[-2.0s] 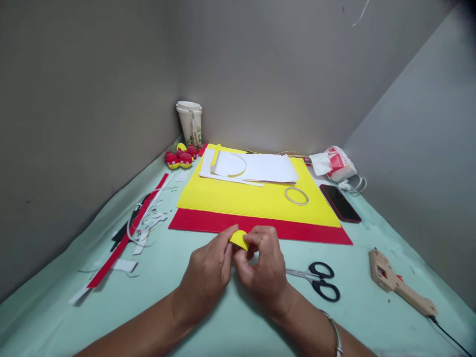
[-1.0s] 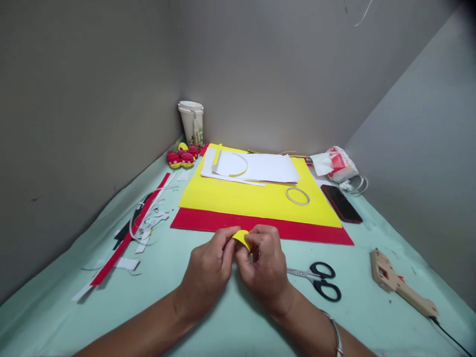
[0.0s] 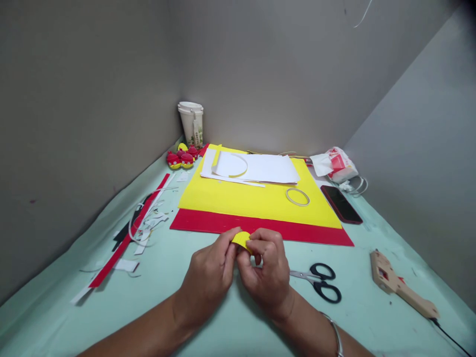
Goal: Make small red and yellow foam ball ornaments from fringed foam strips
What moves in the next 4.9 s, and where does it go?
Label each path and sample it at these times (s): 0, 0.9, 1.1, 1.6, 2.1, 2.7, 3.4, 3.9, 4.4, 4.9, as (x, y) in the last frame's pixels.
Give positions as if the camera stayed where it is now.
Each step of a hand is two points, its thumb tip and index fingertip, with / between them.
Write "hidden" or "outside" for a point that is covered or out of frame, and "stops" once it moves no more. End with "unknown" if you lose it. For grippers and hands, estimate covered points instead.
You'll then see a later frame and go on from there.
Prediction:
yellow rolled foam dome: (241, 239) (232, 233) (233, 236) (234, 239) (243, 231) (240, 232) (241, 231) (242, 230) (241, 233) (245, 230)
left hand: (233, 246)/(239, 232) (239, 234)/(247, 231) (241, 236)/(250, 234) (243, 242)/(250, 243) (238, 233)/(246, 233) (237, 230)/(236, 225) (236, 230)/(235, 224) (239, 232)/(240, 225) (239, 231)/(236, 223) (239, 238)/(236, 220)
right hand: (248, 250)/(245, 247) (240, 251)/(242, 219) (237, 252)/(239, 221) (237, 252)/(237, 227) (245, 244)/(248, 223) (242, 245)/(243, 224) (242, 243)/(245, 222) (242, 241)/(244, 222) (245, 240)/(242, 221) (256, 225)/(245, 224)

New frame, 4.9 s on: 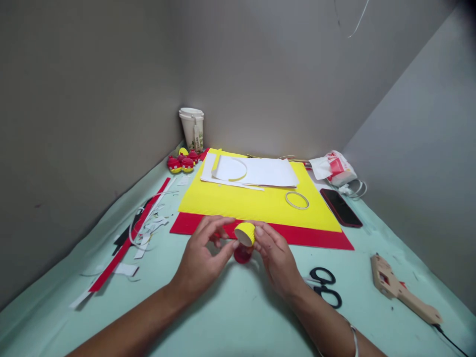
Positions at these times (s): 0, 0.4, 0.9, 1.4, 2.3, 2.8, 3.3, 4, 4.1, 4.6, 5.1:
yellow rolled foam dome: (245, 234) (234, 240) (238, 242) (240, 240) (240, 241) (238, 238) (235, 241) (238, 241) (237, 242) (236, 243) (239, 238)
left hand: (238, 242)/(236, 223) (234, 237)/(235, 229) (241, 244)/(242, 236) (242, 243)/(243, 235) (245, 251)/(240, 230) (242, 244)/(239, 233) (237, 236)/(245, 242) (236, 237)/(237, 235) (236, 237)/(237, 236) (233, 237)/(235, 241) (238, 235)/(235, 232)
right hand: (256, 228)/(245, 227) (244, 237)/(238, 231) (243, 241)/(240, 237) (246, 240)/(242, 234) (249, 239)/(242, 235) (248, 240)/(242, 228) (237, 255)/(233, 232) (240, 253)/(235, 233) (241, 253)/(235, 232) (239, 254)/(234, 234) (241, 248)/(238, 229)

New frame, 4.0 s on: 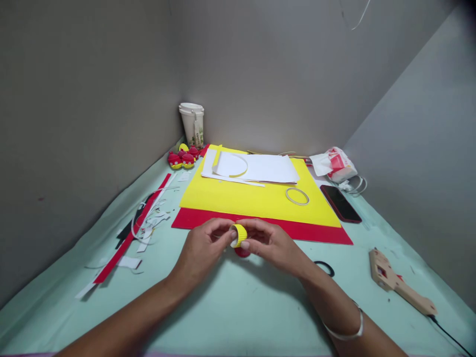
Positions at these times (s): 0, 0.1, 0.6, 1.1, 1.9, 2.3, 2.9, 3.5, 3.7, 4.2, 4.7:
yellow rolled foam dome: (239, 235) (239, 235) (238, 236) (240, 232) stops
left hand: (237, 231)/(238, 229) (237, 231)/(238, 230) (235, 231)/(236, 235) (239, 229)/(236, 226) (239, 228)/(237, 235) (239, 227)/(237, 235) (240, 229)/(234, 235) (238, 227)/(232, 238) (239, 228)/(234, 238) stops
right hand: (241, 247)/(236, 227) (242, 246)/(236, 226) (241, 247)/(235, 228) (242, 242)/(239, 223) (241, 239)/(241, 220) (243, 237)/(242, 218) (243, 238)/(242, 218) (242, 238)/(241, 222) (242, 239)/(241, 223) (244, 237)/(243, 219) (245, 236)/(242, 221)

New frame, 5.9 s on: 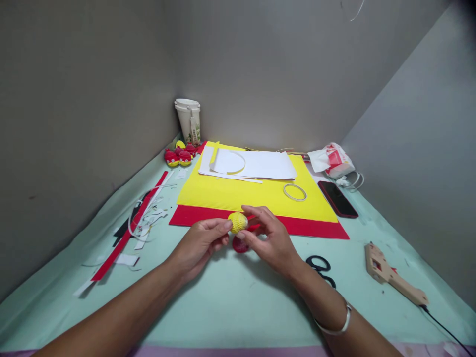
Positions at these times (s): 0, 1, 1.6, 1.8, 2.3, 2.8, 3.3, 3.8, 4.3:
yellow rolled foam dome: (237, 222) (240, 223) (237, 222) (238, 224) (265, 210) (261, 219) stops
red rolled foam coil: (239, 245) (239, 245) (239, 245) (239, 245) (239, 245) (242, 240) (250, 239) (251, 241) (250, 243)
left hand: (235, 223)/(234, 232) (236, 226)/(234, 235) (236, 224)/(235, 234) (236, 225)/(234, 236) (249, 252)/(243, 231) (244, 250)/(243, 230) (248, 238)/(245, 232) (251, 248)/(248, 243) (251, 248)/(249, 245)
right hand: (239, 235)/(240, 211) (240, 235)/(238, 214) (240, 234)/(240, 211) (241, 234)/(237, 214) (264, 214)/(264, 205) (262, 218)/(263, 208) (256, 250)/(250, 229) (253, 246)/(250, 238) (250, 248)/(247, 244)

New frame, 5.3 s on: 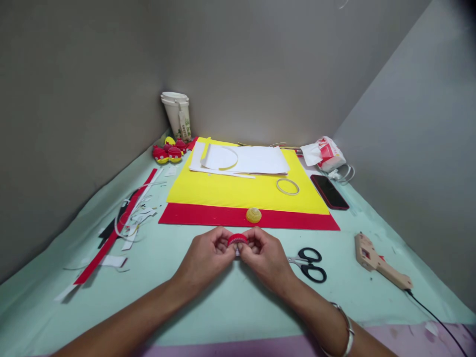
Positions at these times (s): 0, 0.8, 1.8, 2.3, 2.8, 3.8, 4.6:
left hand: (236, 246)/(234, 249) (234, 247)/(238, 243) (233, 245)/(241, 238) (233, 243)/(237, 233) (233, 245)/(238, 240) (233, 245)/(240, 242) (233, 246)/(238, 245)

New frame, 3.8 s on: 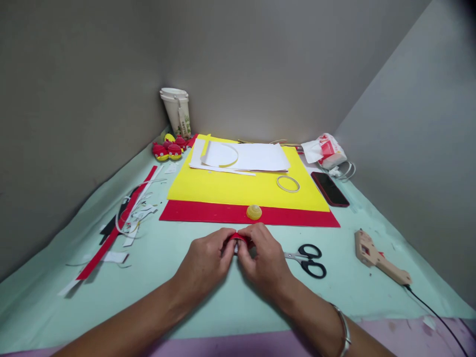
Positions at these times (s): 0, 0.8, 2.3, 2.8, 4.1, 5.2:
left hand: (233, 242)/(240, 239) (233, 242)/(238, 242) (233, 243)/(235, 236) (241, 247)/(238, 231) (240, 254)/(242, 234) (241, 255)/(244, 243)
right hand: (244, 244)/(237, 240) (243, 245)/(236, 241) (242, 241)/(240, 237) (246, 231)/(244, 230) (243, 248)/(236, 238) (248, 257)/(234, 255)

